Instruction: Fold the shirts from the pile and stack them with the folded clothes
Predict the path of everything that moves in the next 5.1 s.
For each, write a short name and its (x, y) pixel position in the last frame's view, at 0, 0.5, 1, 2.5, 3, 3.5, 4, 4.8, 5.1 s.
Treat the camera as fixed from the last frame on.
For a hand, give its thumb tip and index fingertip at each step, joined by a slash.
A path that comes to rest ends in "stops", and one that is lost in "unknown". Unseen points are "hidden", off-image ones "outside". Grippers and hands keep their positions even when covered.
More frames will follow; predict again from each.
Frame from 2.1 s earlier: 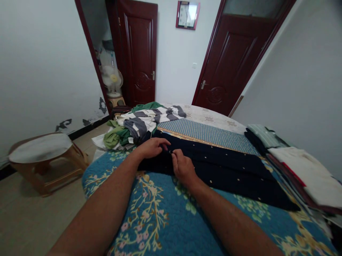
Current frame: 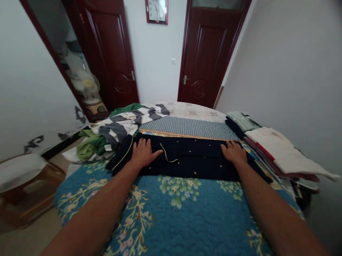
left hand: (162, 150)/(151, 140) (173, 157)/(168, 146) (140, 148)/(136, 145) (143, 152)/(141, 158) (141, 144)/(143, 145) (150, 145)/(150, 143) (159, 153)/(153, 140) (164, 151)/(165, 146) (163, 153)/(164, 146)
right hand: (222, 144)/(227, 141) (223, 145)/(227, 142) (224, 144)/(225, 141) (181, 155)/(175, 150) (183, 161)/(176, 157) (181, 158)/(175, 154) (193, 146)/(197, 141) (178, 151)/(177, 143) (179, 148)/(180, 141)

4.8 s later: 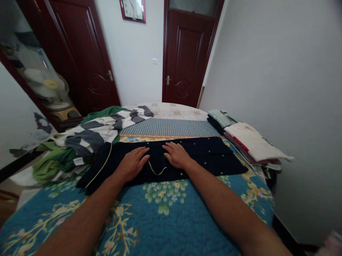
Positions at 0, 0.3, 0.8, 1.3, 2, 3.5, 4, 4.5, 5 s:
navy dotted shirt with yellow piping: (167, 159) (166, 158) (166, 158) (163, 159) hidden (179, 159) (172, 162) (175, 161) (169, 160)
left hand: (149, 157)/(150, 150) (148, 158)/(148, 150) (151, 161)/(150, 150) (149, 164)/(149, 155) unknown
right hand: (164, 154)/(162, 146) (164, 151)/(166, 143) (187, 143)/(191, 138) (210, 139)/(213, 137) (210, 139)/(213, 137) (166, 152)/(164, 144) (165, 160)/(162, 153) (162, 158)/(160, 152) (155, 165)/(157, 152)

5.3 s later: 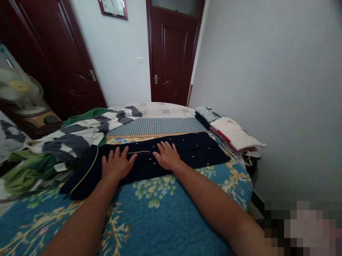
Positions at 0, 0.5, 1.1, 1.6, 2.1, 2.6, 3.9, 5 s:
navy dotted shirt with yellow piping: (158, 157) (158, 157) (158, 156) (160, 156) (154, 158) (141, 162) (138, 162) (138, 162)
left hand: (135, 155)/(126, 147) (138, 156)/(126, 147) (152, 166)/(152, 155) (140, 158)/(139, 151) (140, 159)/(140, 154) (140, 160)/(141, 154) (169, 178)/(173, 166) (171, 181)/(174, 170)
right hand: (153, 153)/(158, 144) (195, 141)/(200, 137) (211, 140)/(215, 143) (212, 141)/(213, 142) (210, 136)/(210, 135) (168, 147)/(169, 145) (171, 145)/(173, 139) (175, 141)/(180, 135)

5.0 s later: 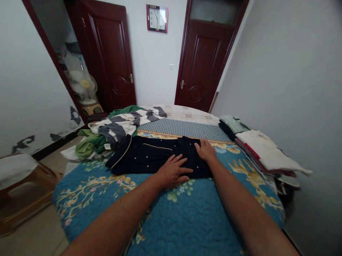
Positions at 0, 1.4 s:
left hand: (189, 180)/(193, 172) (129, 147)/(122, 147)

